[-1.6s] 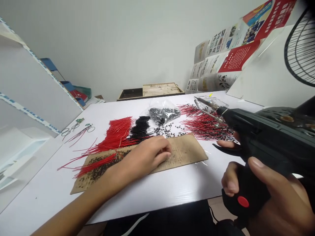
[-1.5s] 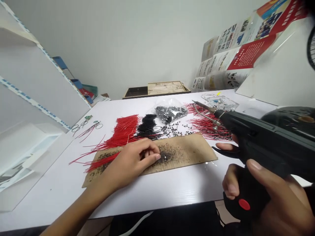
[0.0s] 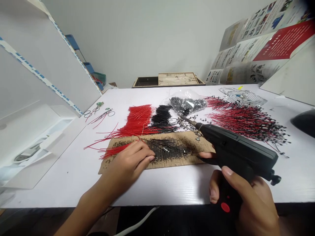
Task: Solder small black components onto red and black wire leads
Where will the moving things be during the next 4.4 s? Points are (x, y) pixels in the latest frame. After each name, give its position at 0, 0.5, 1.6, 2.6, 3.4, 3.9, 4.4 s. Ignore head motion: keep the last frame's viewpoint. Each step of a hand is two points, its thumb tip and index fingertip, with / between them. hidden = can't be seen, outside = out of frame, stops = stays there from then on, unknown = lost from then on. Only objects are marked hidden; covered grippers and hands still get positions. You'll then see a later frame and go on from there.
left hand: (151, 155)/(155, 158) (150, 155)/(156, 159) (156, 158)/(157, 161) (154, 157)/(155, 158) (118, 151)/(122, 144) (113, 150)/(113, 154) (112, 147)/(111, 151)
right hand: (221, 165)/(214, 190) (224, 165)/(207, 164) (221, 164)/(202, 155) (220, 159)/(203, 157) (221, 163)/(206, 156) (218, 164)/(206, 158) (217, 165)/(204, 160)

